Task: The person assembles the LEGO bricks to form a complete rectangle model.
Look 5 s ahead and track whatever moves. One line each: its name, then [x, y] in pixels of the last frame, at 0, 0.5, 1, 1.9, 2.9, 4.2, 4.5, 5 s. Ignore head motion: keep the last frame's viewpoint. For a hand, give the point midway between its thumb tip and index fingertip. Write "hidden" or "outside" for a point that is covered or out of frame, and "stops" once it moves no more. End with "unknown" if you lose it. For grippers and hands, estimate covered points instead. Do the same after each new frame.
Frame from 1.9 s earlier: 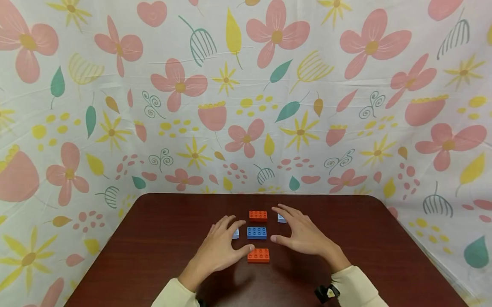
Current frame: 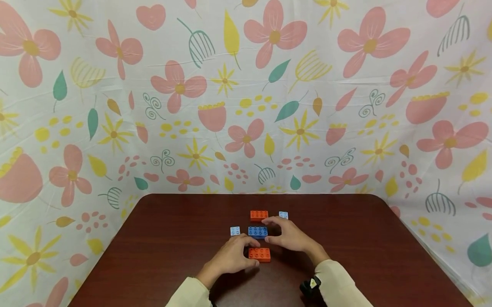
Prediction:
orange 2x4 LEGO brick: [260, 254] [259, 255] [256, 254] [245, 253] [243, 250] [249, 258] stops
blue 2x4 LEGO brick: [258, 232] [258, 232] [257, 232] [258, 232] [269, 248] [271, 258] stops
left hand: [267, 256] [266, 256] [263, 256] [252, 253] [250, 250] [255, 259] [256, 261] [256, 263]
right hand: [271, 230] [268, 232] [267, 232] [267, 233] [278, 247] [279, 259] stops

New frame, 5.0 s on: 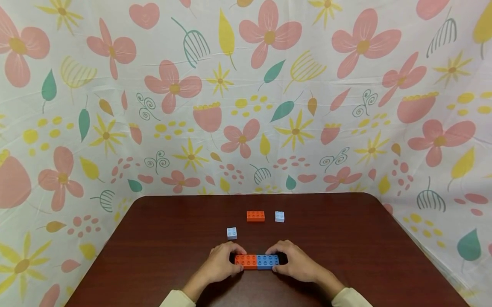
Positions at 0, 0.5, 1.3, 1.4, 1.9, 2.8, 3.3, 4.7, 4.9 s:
orange 2x4 LEGO brick: [255, 216] [255, 216] [255, 216] [255, 216] [255, 216] [255, 215] [255, 216] [262, 217] [263, 222]
right hand: [276, 261] [275, 261] [272, 221] [271, 219] [270, 212] [266, 215] [266, 215] [273, 218] [274, 223]

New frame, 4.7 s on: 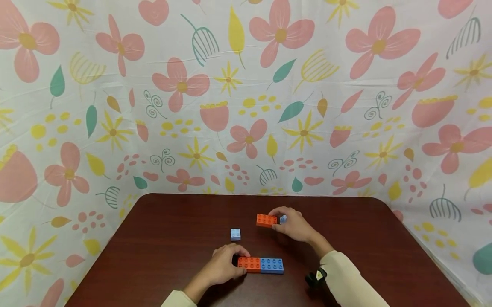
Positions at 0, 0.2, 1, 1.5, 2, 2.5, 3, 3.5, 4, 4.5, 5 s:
orange 2x4 LEGO brick: [267, 220] [268, 225] [266, 252] [260, 261] stops
right hand: [278, 221] [279, 226] [277, 253] [272, 261] [272, 261] [272, 261] [272, 262] [272, 263] [272, 263] [271, 262] [275, 255]

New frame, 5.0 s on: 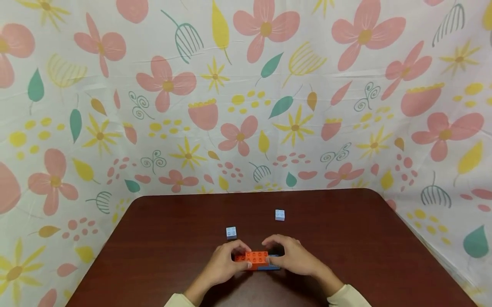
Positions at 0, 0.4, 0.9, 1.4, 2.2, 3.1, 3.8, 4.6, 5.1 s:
small light blue LEGO brick: [280, 215] [280, 215] [280, 215] [280, 215] [280, 215] [281, 215] [281, 223] [276, 247] [277, 255]
right hand: [271, 251] [277, 233] [284, 215] [287, 209] [288, 213] [289, 215] [289, 223] [283, 247] [284, 256]

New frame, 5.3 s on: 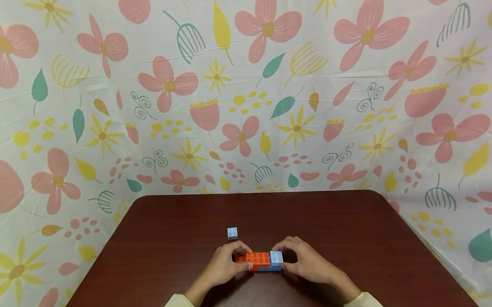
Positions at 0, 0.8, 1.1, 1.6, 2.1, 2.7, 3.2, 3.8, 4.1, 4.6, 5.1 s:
left hand: [260, 260] [260, 259] [261, 259] [260, 260] [260, 260] [249, 242] [243, 231] stops

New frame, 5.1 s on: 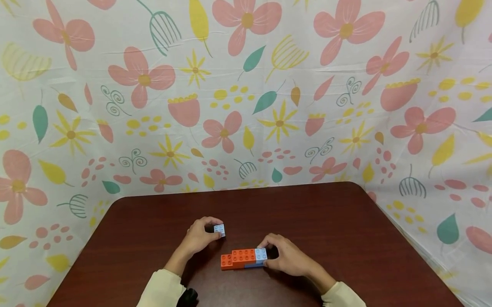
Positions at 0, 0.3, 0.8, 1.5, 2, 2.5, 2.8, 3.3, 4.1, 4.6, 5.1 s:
orange 2x4 LEGO brick: [231, 263] [231, 263] [231, 263] [231, 263] [231, 263] [231, 263] [235, 267] [235, 267] [236, 261] [237, 254] [237, 247]
blue 2x4 LEGO brick: [254, 265] [254, 265] [254, 265] [254, 265] [254, 265] [254, 265] [255, 265] [256, 265] [256, 258] [259, 251] [259, 242]
orange 2x4 LEGO brick: [244, 256] [244, 256] [244, 256] [244, 256] [244, 256] [244, 256] [244, 256] [244, 256] [245, 248] [247, 242] [247, 234]
small light blue LEGO brick: [261, 255] [261, 255] [261, 255] [261, 255] [261, 255] [261, 255] [262, 255] [262, 255] [262, 247] [264, 241] [262, 233]
small light blue LEGO brick: [219, 229] [221, 234] [223, 245] [225, 255] [226, 256] [226, 256] [226, 257] [226, 256] [227, 250] [231, 243] [232, 234]
left hand: [230, 229] [233, 235] [235, 245] [237, 256] [237, 256] [238, 257] [239, 257] [239, 258] [240, 249] [243, 241] [241, 236]
right hand: [268, 257] [268, 257] [268, 257] [268, 258] [268, 258] [269, 258] [268, 257] [268, 258] [268, 247] [271, 239] [271, 233]

